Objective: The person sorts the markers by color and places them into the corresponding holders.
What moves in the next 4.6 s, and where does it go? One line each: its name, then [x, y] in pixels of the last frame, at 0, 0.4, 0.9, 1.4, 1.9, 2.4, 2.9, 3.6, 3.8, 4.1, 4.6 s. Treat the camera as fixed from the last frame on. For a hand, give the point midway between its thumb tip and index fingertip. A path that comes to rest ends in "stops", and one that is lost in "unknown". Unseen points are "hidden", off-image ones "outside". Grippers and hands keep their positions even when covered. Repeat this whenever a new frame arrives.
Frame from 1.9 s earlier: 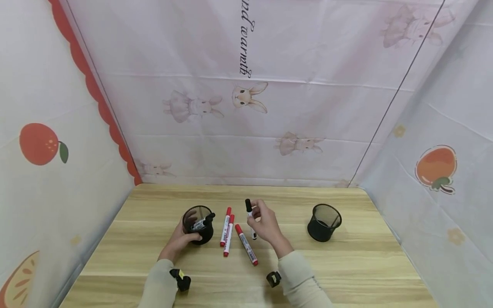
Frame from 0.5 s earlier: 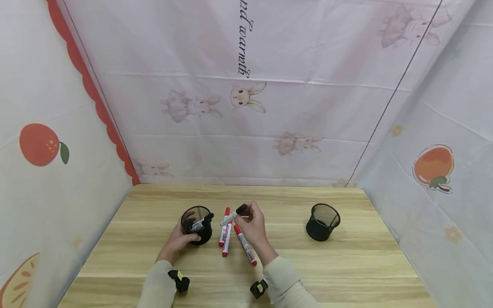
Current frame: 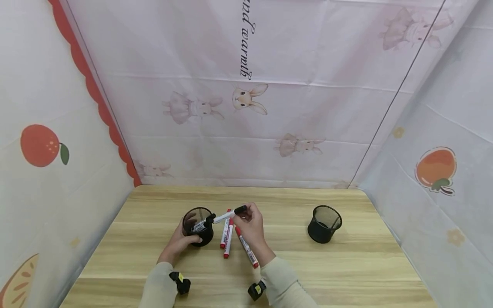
white marker with black cap: [228, 216] [224, 215] [218, 216] [213, 218] [209, 219] [207, 219] [203, 222] stops
right hand: [232, 212] [229, 212] [225, 213] [220, 214] [214, 216] [213, 217] [208, 217] stops

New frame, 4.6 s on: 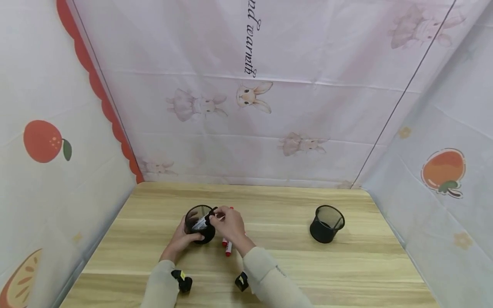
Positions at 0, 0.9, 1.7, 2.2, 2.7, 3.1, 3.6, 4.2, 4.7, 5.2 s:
left hand: [197, 222] [196, 224] [194, 226] [192, 231] [199, 237] [201, 239] [211, 240] [220, 242] [225, 240] [229, 237]
right hand: [209, 214] [219, 219] [244, 229] [259, 233] [274, 235] [288, 235] [301, 234] [309, 234] [322, 238] [331, 236]

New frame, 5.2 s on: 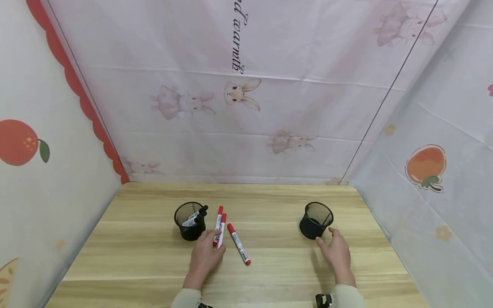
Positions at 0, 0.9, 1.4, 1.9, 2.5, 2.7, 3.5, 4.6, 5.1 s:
white marker with red cap: [239, 244] [239, 244] [239, 244] [241, 246] [239, 247] [240, 247] [240, 245] [246, 242] [252, 233]
black mesh pen holder: [316, 221] [316, 221] [313, 223] [312, 224] [310, 225] [310, 226] [308, 227] [303, 227] [303, 227]
left hand: [219, 237] [228, 235] [233, 233] [237, 234] [236, 235] [238, 235] [239, 234] [244, 228] [245, 223]
right hand: [321, 232] [318, 219] [313, 221] [307, 222] [305, 222] [306, 223] [304, 225] [299, 226] [298, 225]

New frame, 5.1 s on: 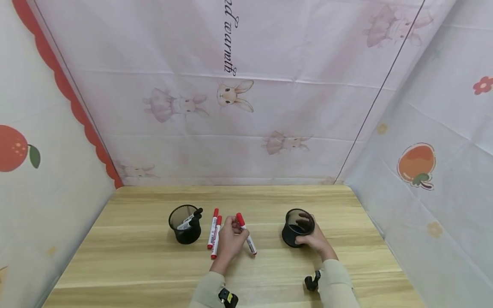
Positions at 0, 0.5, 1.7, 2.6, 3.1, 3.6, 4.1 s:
white marker with red cap: [246, 234] [251, 227] [262, 219] [272, 214] [276, 214] [282, 215] [285, 215]
left hand: [240, 225] [245, 223] [255, 215] [263, 212] [266, 210] [273, 212] [278, 211]

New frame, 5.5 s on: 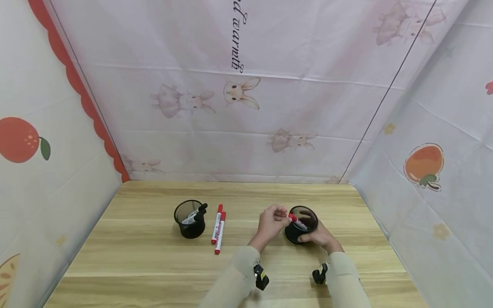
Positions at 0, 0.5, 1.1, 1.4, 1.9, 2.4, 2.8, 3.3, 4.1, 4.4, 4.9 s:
left hand: [284, 215] [269, 219] [259, 222] [256, 223] [250, 225] [241, 224] [235, 223] [231, 226] [226, 228] stops

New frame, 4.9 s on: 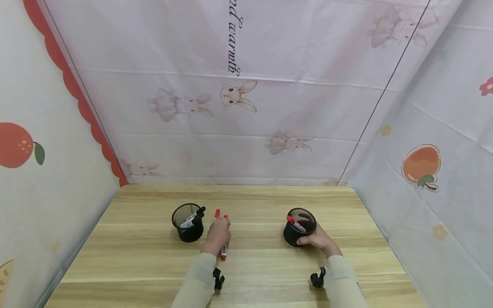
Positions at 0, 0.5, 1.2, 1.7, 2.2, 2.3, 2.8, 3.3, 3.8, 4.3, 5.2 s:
white marker with red cap: [225, 238] [229, 235] [237, 230] [245, 226] [253, 223] [254, 222] [256, 217] [259, 214] [262, 208] [261, 204] [274, 207]
left hand: [225, 230] [230, 226] [235, 216] [240, 215] [248, 215] [249, 214] [252, 211] [254, 210] [257, 207] [261, 208] [273, 208]

